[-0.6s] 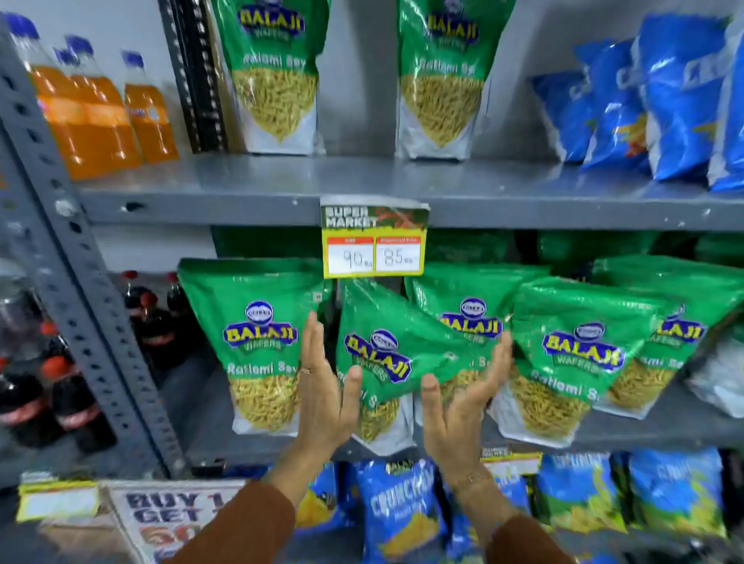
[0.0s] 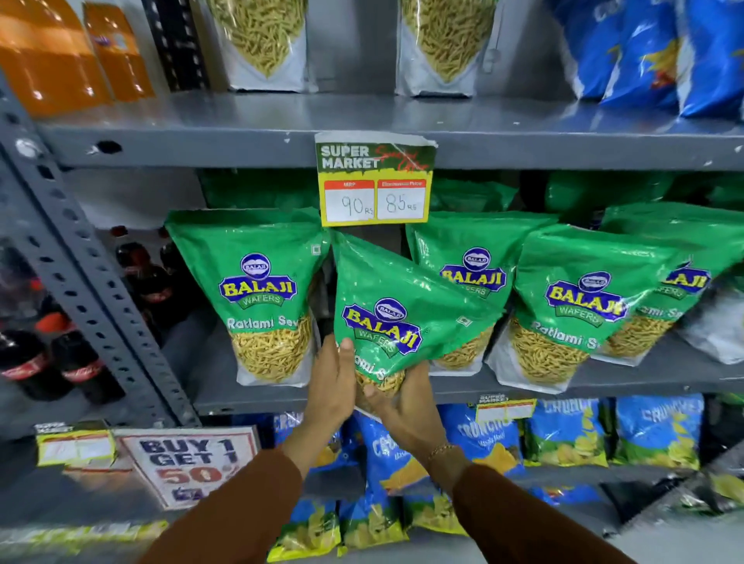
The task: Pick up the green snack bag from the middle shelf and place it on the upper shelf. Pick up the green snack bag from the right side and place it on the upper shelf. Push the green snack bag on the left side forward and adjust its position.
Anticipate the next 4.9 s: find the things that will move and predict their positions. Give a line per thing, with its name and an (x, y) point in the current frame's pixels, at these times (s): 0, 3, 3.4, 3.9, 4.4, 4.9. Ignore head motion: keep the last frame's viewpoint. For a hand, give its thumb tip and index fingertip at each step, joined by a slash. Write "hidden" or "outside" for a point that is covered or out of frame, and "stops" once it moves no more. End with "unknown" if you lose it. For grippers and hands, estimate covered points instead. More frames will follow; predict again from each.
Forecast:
green Balaji snack bag: (389, 329) outside stops
green Balaji snack bag: (575, 312) hidden outside outside (528, 94) (528, 94)

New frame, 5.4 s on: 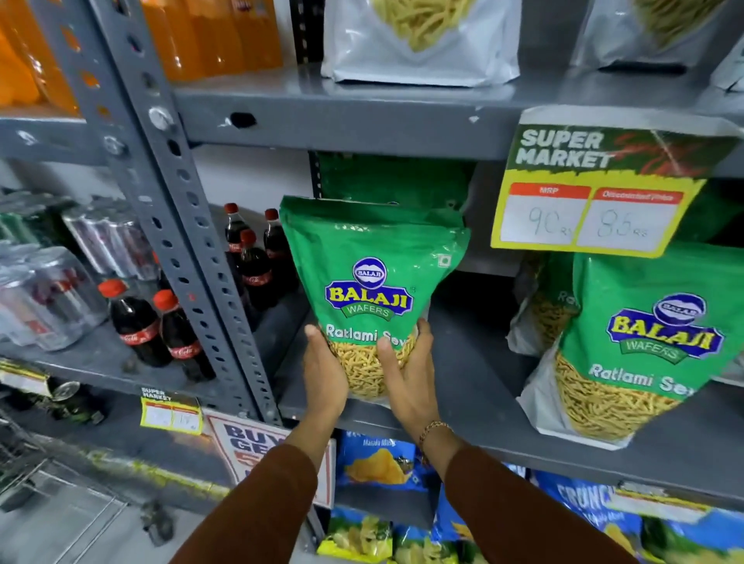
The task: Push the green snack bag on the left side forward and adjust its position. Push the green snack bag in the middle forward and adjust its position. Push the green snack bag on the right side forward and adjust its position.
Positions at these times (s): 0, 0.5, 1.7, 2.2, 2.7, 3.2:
green Balaji snack bag: (369, 305) (349, 333) (349, 333) (349, 333) (349, 333) hidden
left hand: (306, 323)/(342, 323) (574, 386)/(529, 338) outside outside outside outside
right hand: (376, 338)/(404, 310) (671, 386)/(738, 373) outside outside outside outside

